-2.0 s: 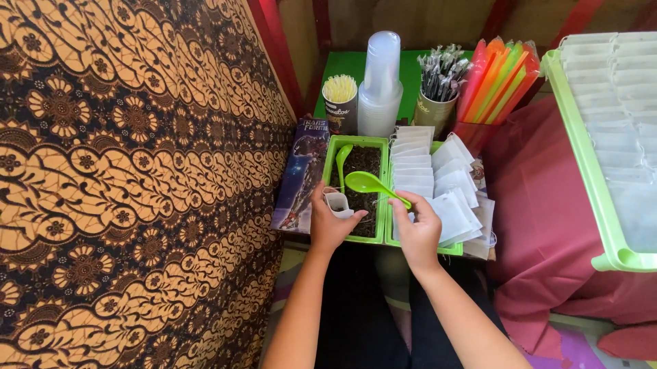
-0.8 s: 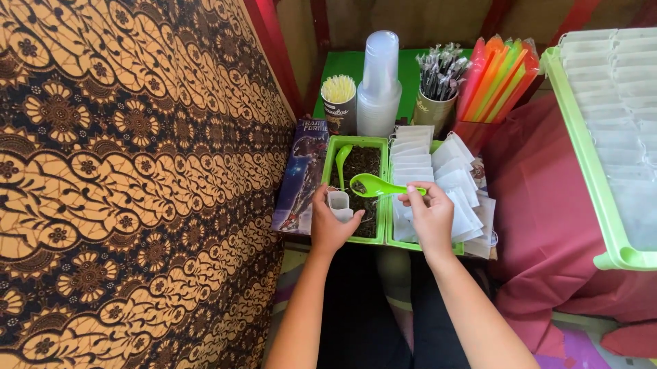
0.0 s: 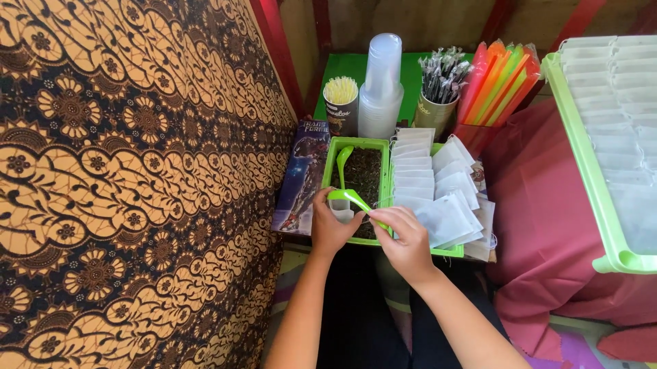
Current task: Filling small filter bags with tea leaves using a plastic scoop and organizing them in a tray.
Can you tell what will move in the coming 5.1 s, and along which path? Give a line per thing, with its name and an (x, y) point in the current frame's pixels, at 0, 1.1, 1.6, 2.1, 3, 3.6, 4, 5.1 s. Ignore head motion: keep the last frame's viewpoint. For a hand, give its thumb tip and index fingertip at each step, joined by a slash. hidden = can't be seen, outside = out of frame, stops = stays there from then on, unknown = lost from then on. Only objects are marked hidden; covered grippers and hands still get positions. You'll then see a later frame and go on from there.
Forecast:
green plastic scoop: (357, 201) (366, 209) (376, 206) (375, 187) (376, 187) (363, 214) (380, 199) (374, 190)
left hand: (363, 214)/(326, 190) (332, 212)/(339, 199) (333, 213)/(340, 196) (335, 214)/(339, 188) (330, 211)/(333, 186) (334, 217)/(332, 186) (332, 216)/(332, 189) (331, 211)/(333, 187)
right hand: (371, 221)/(366, 215) (373, 221)/(369, 214) (399, 203)/(393, 199) (398, 197)/(395, 190) (393, 206)/(395, 202) (369, 215)/(367, 211) (394, 201)/(389, 196) (389, 207)/(389, 198)

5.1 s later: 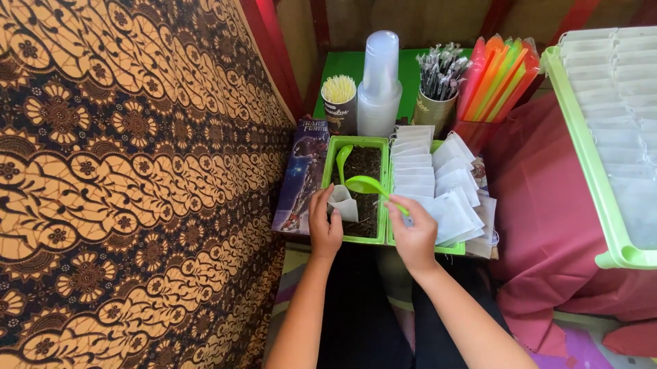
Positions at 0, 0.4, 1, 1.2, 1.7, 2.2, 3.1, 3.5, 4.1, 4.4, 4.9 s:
green plastic scoop: (374, 188) (370, 215) (364, 210) (364, 208) (367, 214) (376, 206) (364, 188) (383, 193) (359, 201) (348, 204) (348, 204)
left hand: (331, 210)/(333, 185) (332, 208)/(335, 187) (330, 204)/(326, 185) (331, 204)/(326, 185) (331, 204)/(325, 185) (331, 204)/(324, 186) (349, 210)/(337, 188) (343, 209)/(335, 186) (343, 211)/(341, 186) (361, 221)/(329, 177) (358, 214)/(356, 200)
right hand: (389, 205)/(388, 196) (376, 213)/(376, 209) (372, 216)/(368, 212) (372, 215)/(368, 210) (376, 213)/(372, 209) (389, 207)/(384, 202) (379, 211)/(378, 199) (400, 205)/(401, 196) (364, 219)/(364, 215) (373, 205)/(371, 206) (356, 219)/(361, 204)

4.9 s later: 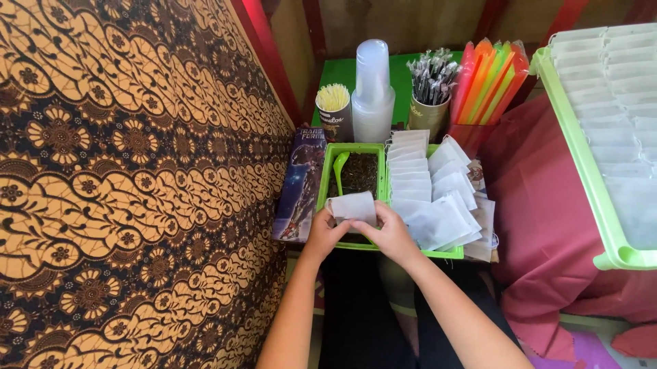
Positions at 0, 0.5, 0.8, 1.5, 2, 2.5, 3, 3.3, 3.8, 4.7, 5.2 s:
white filter bag: (352, 209) (363, 217) (374, 229) (414, 225) (415, 225) (436, 220) stops
white filter bag: (483, 230) (483, 230) (483, 230) (483, 230) (483, 230) (483, 230) (483, 230) (483, 230) (482, 225) (498, 258) (412, 260)
left hand: (355, 219)/(353, 205) (351, 213)/(348, 213) (362, 219)/(354, 212) (378, 228)/(374, 211) (380, 228)/(376, 212) (383, 229)/(378, 213) (385, 229)/(380, 214) (386, 230)/(380, 214) (386, 230)/(381, 214) (397, 237)/(393, 221) (409, 264)/(405, 260)
right hand: (353, 225)/(357, 209) (367, 219)/(367, 216) (372, 231)/(375, 222) (432, 221)/(439, 196) (411, 235)/(434, 199) (378, 265)/(393, 232) (441, 261)/(448, 242) (487, 249)/(483, 233) (480, 251)/(479, 246) (510, 266)/(511, 264) (438, 255)/(424, 252)

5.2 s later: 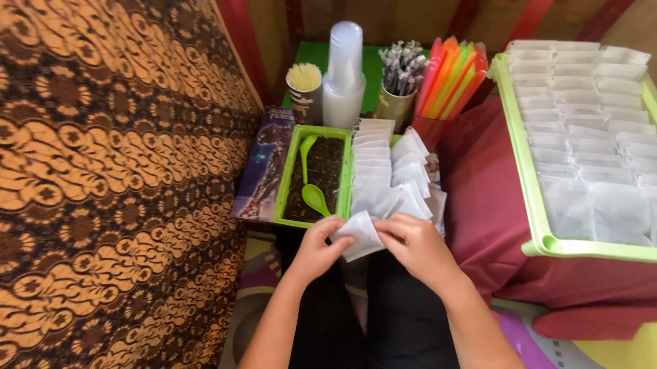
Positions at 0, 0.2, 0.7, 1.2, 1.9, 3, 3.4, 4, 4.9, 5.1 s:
white filter bag: (358, 236) (336, 217) (322, 203) (318, 194) (316, 192) (318, 202) (284, 181) stops
left hand: (356, 241)/(353, 236) (335, 213)/(333, 217) (324, 211)/(317, 192) (314, 203)/(309, 187) (309, 202)/(294, 176) (329, 216)/(323, 182) (306, 189)/(287, 164) (304, 185)/(287, 165) (305, 190)/(284, 166) (304, 190)/(283, 166)
right hand: (382, 231)/(370, 228) (357, 214)/(343, 215) (332, 209)/(336, 205) (325, 190)/(339, 194) (326, 189)/(336, 192) (322, 201)/(321, 202) (324, 179)/(325, 179) (334, 216)/(341, 212) (329, 192)/(321, 194) (326, 191)/(320, 194)

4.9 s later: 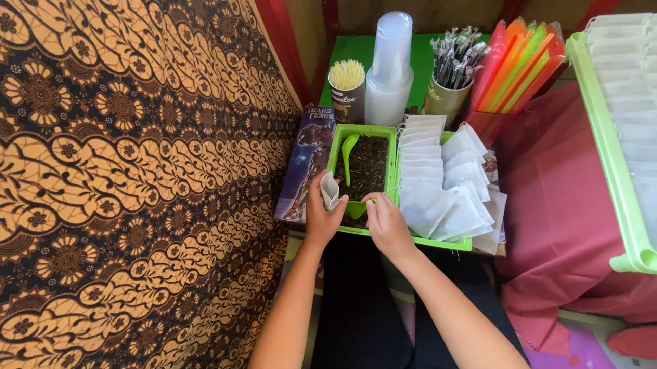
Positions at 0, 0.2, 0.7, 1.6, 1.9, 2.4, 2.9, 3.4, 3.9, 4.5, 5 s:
green plastic scoop: (357, 208) (357, 208) (371, 199) (369, 202) (368, 207) (372, 199) (346, 191) (314, 200) (326, 202) (354, 203) (353, 207)
white filter bag: (330, 191) (329, 190) (327, 190) (333, 192) (333, 191) (335, 189) (338, 197) (337, 199) (341, 199) (340, 195) (339, 194)
left hand: (346, 197)/(325, 172) (345, 197)/(324, 172) (341, 196)/(323, 174) (343, 202)/(327, 171) (343, 203)/(326, 171) (347, 203)/(328, 169) (355, 207)/(334, 170) (354, 203)/(344, 182) (354, 210)/(345, 183) (353, 205)/(337, 177) (353, 205)/(337, 177)
right hand: (372, 200)/(363, 201) (368, 199)/(362, 201) (404, 188)/(392, 191) (398, 188)/(387, 192) (392, 193)/(383, 197) (409, 193)/(398, 193) (389, 175)/(382, 175) (364, 193)/(356, 189) (365, 216)/(361, 210) (375, 217)/(375, 211) (377, 212)/(376, 210)

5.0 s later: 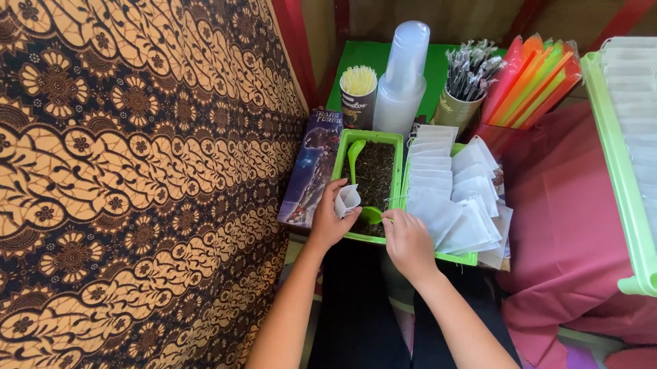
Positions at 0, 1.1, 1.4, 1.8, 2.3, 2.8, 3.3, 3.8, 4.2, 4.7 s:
green plastic scoop: (373, 215) (386, 208) (385, 207) (392, 199) (375, 195) (363, 194) (364, 200) (382, 208) (378, 217) (391, 206)
left hand: (361, 211)/(346, 182) (355, 208)/(341, 180) (353, 210)/(342, 179) (354, 212)/(344, 180) (361, 212)/(349, 182) (366, 212)/(355, 191) (361, 206)/(354, 190) (350, 198)/(336, 178) (353, 200)/(339, 179) (353, 203)/(341, 179)
right hand: (385, 220)/(384, 217) (417, 205)/(406, 204) (419, 205)/(408, 203) (429, 205)/(418, 202) (403, 191)/(396, 189) (377, 198)/(370, 193) (380, 216)/(371, 208) (394, 217)/(389, 211) (395, 212)/(388, 211) (419, 202)/(410, 201)

